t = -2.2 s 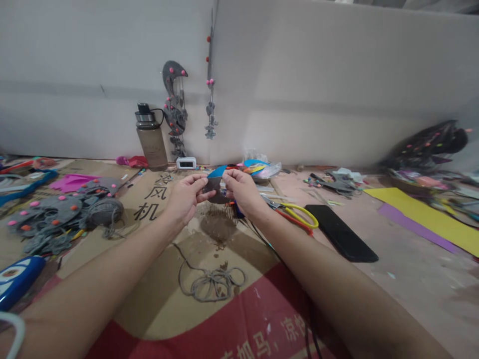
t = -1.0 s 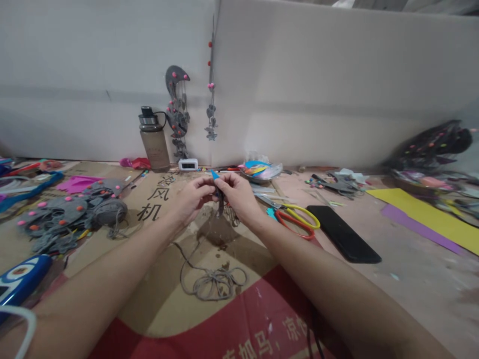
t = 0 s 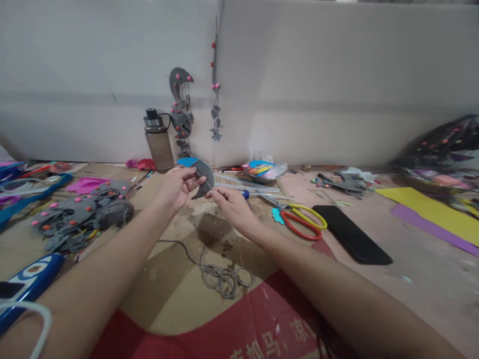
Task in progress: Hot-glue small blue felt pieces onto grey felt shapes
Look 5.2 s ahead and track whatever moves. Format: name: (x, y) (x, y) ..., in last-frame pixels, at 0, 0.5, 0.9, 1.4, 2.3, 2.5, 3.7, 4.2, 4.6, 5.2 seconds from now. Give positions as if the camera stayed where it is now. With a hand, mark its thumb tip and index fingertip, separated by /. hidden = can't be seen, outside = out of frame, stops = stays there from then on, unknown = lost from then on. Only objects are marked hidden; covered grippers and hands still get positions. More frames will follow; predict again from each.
grey crescent with blue tip: (203, 174) (200, 174) (216, 180) (222, 182) (217, 178) (216, 179) (206, 185) (193, 186) (193, 185) (197, 186)
blue hot glue gun: (245, 194) (245, 194) (245, 194) (245, 194) (245, 194) (245, 194) (245, 194) (245, 194) (245, 194) (233, 185)
left hand: (197, 170)/(190, 170) (196, 170)/(188, 170) (218, 180)/(213, 180) (225, 180)/(223, 176) (212, 174)/(209, 175) (212, 174)/(209, 175) (209, 182)/(206, 181) (190, 184)/(184, 184) (190, 183)/(186, 183) (195, 181)/(192, 183)
right hand: (212, 192)/(206, 200) (210, 202)/(208, 214) (225, 173)/(225, 172) (227, 174)/(225, 179) (237, 169)/(238, 179) (234, 168)/(238, 184) (215, 190)/(213, 195) (196, 221)/(195, 223) (202, 205)/(205, 213) unknown

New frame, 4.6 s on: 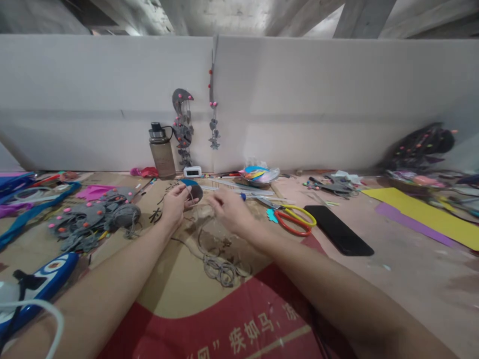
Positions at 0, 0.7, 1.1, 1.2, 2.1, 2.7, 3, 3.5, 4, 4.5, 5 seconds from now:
grey crescent with blue tip: (195, 189) (198, 190) (197, 192) (197, 192) (197, 193) (197, 193) (196, 192) (197, 191) (193, 191) (204, 188) (210, 193)
blue hot glue gun: (242, 197) (229, 188) (222, 183) (217, 188) (215, 192) (216, 192) (218, 190) (221, 188) (231, 190) (236, 196) hidden
left hand: (192, 187)/(188, 188) (196, 186)/(193, 188) (197, 188)/(193, 190) (197, 188)/(192, 192) (198, 190)/(195, 191) (198, 189)/(194, 191) (197, 187)/(194, 189) (196, 186)/(193, 189) (193, 188)/(188, 189) (202, 190)/(203, 186) (211, 190)/(209, 189)

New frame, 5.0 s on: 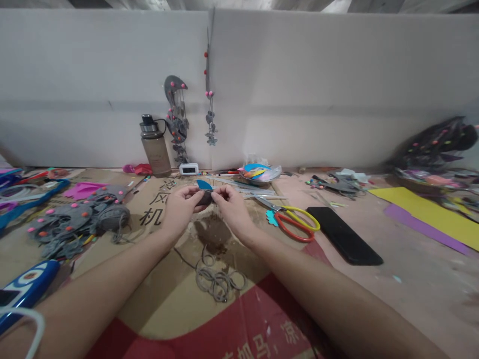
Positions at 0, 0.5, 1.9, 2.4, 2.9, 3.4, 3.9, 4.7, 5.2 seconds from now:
grey crescent with blue tip: (205, 195) (209, 197) (209, 199) (210, 203) (210, 203) (210, 202) (210, 204) (209, 199) (211, 199)

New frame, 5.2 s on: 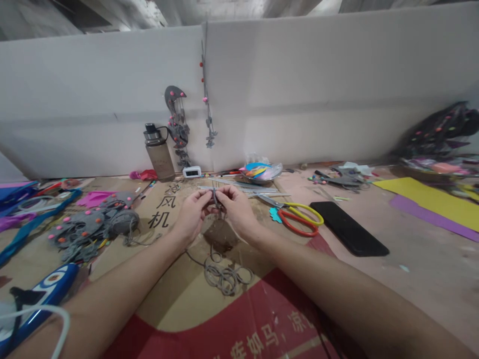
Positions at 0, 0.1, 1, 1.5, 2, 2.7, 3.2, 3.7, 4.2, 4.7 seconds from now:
grey crescent with blue tip: (214, 198) (217, 196) (213, 195) (183, 184) (140, 164) (170, 176) (184, 183) (192, 182) (194, 184) (194, 186)
blue hot glue gun: hidden hidden hidden (231, 201) (231, 201) (231, 202) (241, 182) (233, 184) (222, 187) (218, 189)
loose grey yarn strand: (224, 276) (224, 276) (224, 276) (227, 271) (216, 283) (195, 304) stops
left hand: (214, 193)/(215, 193) (218, 195)/(221, 193) (211, 191)/(212, 191) (176, 178)/(177, 179) (130, 161)/(131, 160) (165, 171)/(166, 173) (180, 177)/(183, 178) (190, 181)/(192, 180) (192, 182)/(190, 182) (194, 182)/(192, 183)
right hand: (215, 192)/(217, 194) (216, 192)/(217, 194) (217, 194)/(215, 196) (198, 210)/(196, 220) (175, 264)/(176, 276) (229, 203)/(235, 200) (239, 197)/(241, 194) unknown

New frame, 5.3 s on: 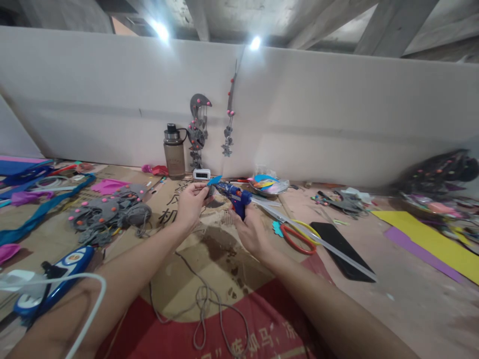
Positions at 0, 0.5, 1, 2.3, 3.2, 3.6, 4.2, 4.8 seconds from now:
blue hot glue gun: (238, 197) (240, 195) (245, 192) (226, 213) stops
right hand: (233, 208)/(230, 204) (233, 205)/(232, 203) (238, 205)/(239, 202) (216, 190)/(213, 183) (225, 191)/(214, 184) (223, 190)/(216, 185) (226, 187)/(222, 185) (224, 191)/(216, 185)

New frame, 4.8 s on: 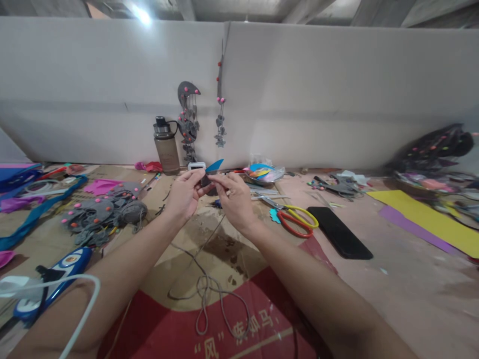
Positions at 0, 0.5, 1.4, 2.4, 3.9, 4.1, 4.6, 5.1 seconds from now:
left hand: (205, 170)/(204, 172) (206, 171)/(206, 173) (210, 174)/(210, 177) (208, 177)/(209, 176) stops
right hand: (217, 182)/(208, 177) (222, 175)/(220, 177) (224, 172)/(221, 175) (222, 176)/(220, 179) (217, 183)/(218, 179) (219, 183)/(219, 176) (220, 184)/(219, 174) (217, 185)/(215, 176)

